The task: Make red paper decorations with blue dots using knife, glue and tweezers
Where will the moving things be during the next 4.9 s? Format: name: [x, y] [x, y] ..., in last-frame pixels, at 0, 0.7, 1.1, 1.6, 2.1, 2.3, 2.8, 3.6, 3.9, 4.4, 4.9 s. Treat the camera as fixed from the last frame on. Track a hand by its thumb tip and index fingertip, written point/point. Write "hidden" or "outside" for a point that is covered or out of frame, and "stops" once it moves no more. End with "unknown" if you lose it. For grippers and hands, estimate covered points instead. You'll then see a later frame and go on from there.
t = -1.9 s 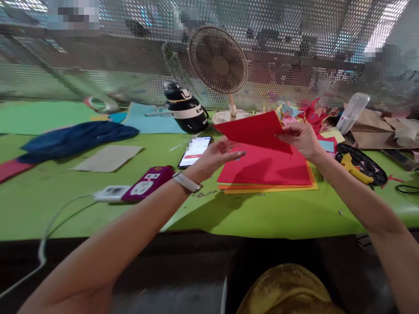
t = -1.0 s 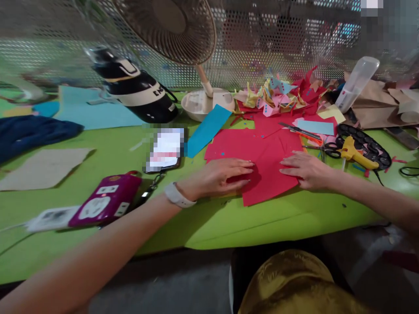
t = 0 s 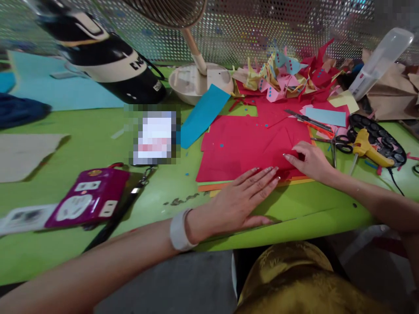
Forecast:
red paper sheet: [270, 155] [275, 150] [275, 152] [269, 149] [270, 148] [270, 149] [271, 149] [273, 149] [273, 150] [275, 150] [276, 147]
left hand: [268, 218]/[282, 178] [269, 208]/[278, 169] [268, 202]/[277, 168] [249, 166]/[261, 152] [251, 167]/[261, 152] [250, 167]/[261, 152] [254, 169]/[260, 152] [244, 172]/[267, 167] [251, 178]/[268, 169] [256, 191]/[266, 170] [256, 195]/[266, 168]
right hand: [285, 155]/[296, 162] [289, 152]/[287, 144] [286, 185]/[276, 163] [287, 184]/[276, 162] [288, 184]/[276, 162] [287, 184]/[276, 162] [286, 185]/[276, 163] [284, 186]/[276, 162] [284, 186]/[275, 162] [295, 187]/[290, 155] [262, 200]/[264, 166]

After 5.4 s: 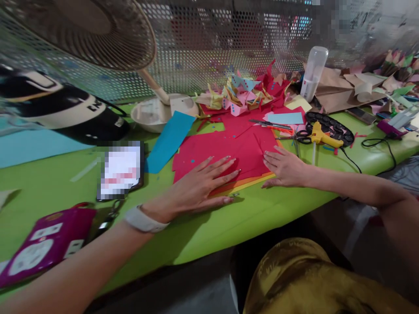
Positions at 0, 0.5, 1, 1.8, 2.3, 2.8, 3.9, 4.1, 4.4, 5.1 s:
red paper sheet: [244, 154] [244, 152] [242, 157] [250, 148] [258, 144] [243, 154] [234, 151] stops
black and orange utility knife: [274, 126] [274, 126] [274, 126] [274, 126] [270, 124] [280, 119] [271, 148] [270, 150] stops
left hand: [231, 199]/[241, 174] [253, 196]/[259, 170] [208, 212]/[222, 184] [244, 169]/[244, 150] [262, 161]/[247, 153] [228, 154]/[221, 149] [237, 185]/[240, 160] [239, 184]/[240, 159] [240, 182]/[241, 158] unknown
right hand: [263, 188]/[261, 162] [262, 185]/[261, 162] [263, 184]/[261, 162] [278, 127]/[275, 127] [279, 128]/[274, 123] [284, 123]/[277, 115] [280, 148]/[271, 145] [279, 150]/[269, 147] [277, 149]/[267, 148] [276, 152]/[268, 151]

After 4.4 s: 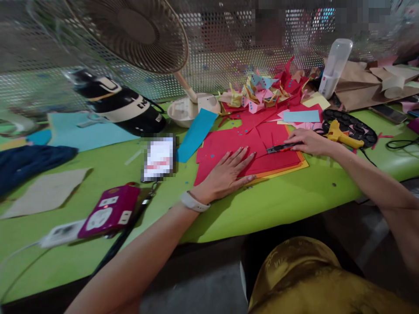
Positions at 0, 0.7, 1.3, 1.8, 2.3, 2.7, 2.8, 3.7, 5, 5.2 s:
black and orange utility knife: [283, 147] [282, 149] [280, 149] [278, 152] [275, 153] [275, 153] [275, 152] [267, 157] [256, 161] [252, 164]
right hand: [290, 147]/[281, 145] [290, 149]/[282, 149] [289, 150]/[280, 150] [287, 152]/[279, 152] [286, 153]/[279, 154] [288, 153]/[281, 153] [287, 153]/[280, 152] [281, 157]/[275, 156] [268, 162]/[260, 162] [267, 164]/[260, 164]

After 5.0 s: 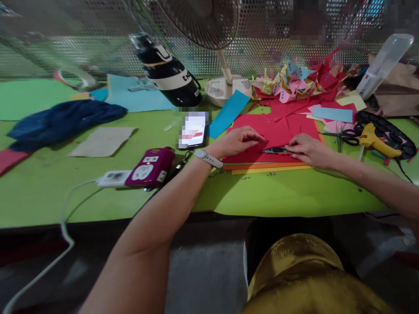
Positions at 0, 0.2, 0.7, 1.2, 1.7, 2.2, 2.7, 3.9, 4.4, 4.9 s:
red paper sheet: [274, 134] [274, 135] [275, 137] [275, 137] [272, 137] [273, 138] [274, 138] [264, 139] [264, 139] [268, 137]
black and orange utility knife: [280, 151] [276, 153] [301, 130] [304, 132] [303, 139] [289, 152] [276, 155] [319, 98] [338, 121] [338, 121]
left hand: [259, 143]/[265, 142] [259, 142]/[264, 142] [261, 148]/[260, 139] [262, 148]/[260, 139] [260, 143]/[253, 137] [261, 143]/[254, 136] [260, 143]/[255, 137] [245, 119]/[236, 115] [256, 130]/[254, 118] [270, 151]/[269, 137]
right hand: [291, 155]/[283, 153] [291, 156]/[283, 155] [312, 140]/[302, 133] [314, 137]/[307, 134] [307, 143]/[299, 140] [293, 154]/[285, 150] [283, 159]/[274, 155] [321, 112]/[319, 103] [340, 107]/[338, 93] [329, 101]/[341, 76]

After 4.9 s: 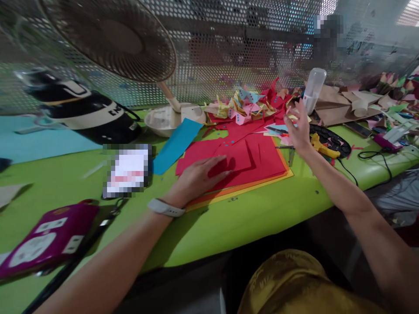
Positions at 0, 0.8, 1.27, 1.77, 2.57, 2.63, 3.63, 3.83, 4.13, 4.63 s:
red paper sheet: [228, 160] [231, 158] [230, 153] [231, 155] [228, 159] [228, 159] [229, 149] [229, 150] [236, 150] [238, 157]
left hand: [230, 174]/[228, 159] [216, 159]/[217, 160] [204, 153]/[202, 154] [205, 153]/[205, 153] [220, 162]/[224, 159] [220, 162]/[224, 159] [213, 156]/[216, 154] [215, 157]/[218, 156] [220, 161]/[219, 164] unknown
right hand: [277, 118]/[282, 97] [256, 155]/[247, 148] [257, 152]/[244, 132] [255, 155]/[245, 159] [253, 163]/[242, 166] [251, 163]/[243, 164] [252, 154]/[243, 146] [254, 143]/[249, 141] [260, 140]/[257, 136] [257, 140]/[262, 142]

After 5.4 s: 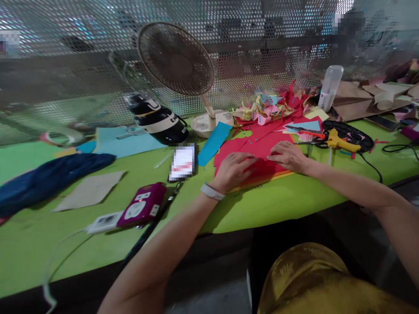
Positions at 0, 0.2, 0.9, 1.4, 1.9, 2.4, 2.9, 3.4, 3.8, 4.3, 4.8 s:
red paper sheet: [259, 164] [261, 166] [262, 163] [256, 162] [261, 163] [261, 161] [256, 161] [255, 160] [263, 160] [268, 156] [264, 157]
left hand: [255, 168]/[258, 162] [258, 169]/[260, 170] [257, 166]/[255, 168] [241, 168]/[237, 171] [259, 166]/[257, 165] [257, 168]/[252, 171] [245, 171]/[239, 174] [240, 168]/[237, 168] [274, 185]/[270, 161] stops
right hand: [273, 158]/[266, 160] [272, 162]/[268, 164] [270, 162]/[271, 163] [271, 162]/[273, 163] [271, 162]/[273, 163] [272, 163]/[274, 163] [274, 162]/[275, 163] [277, 161]/[278, 162] [275, 162]/[278, 163] [291, 158]/[294, 159] [269, 182]/[266, 163]

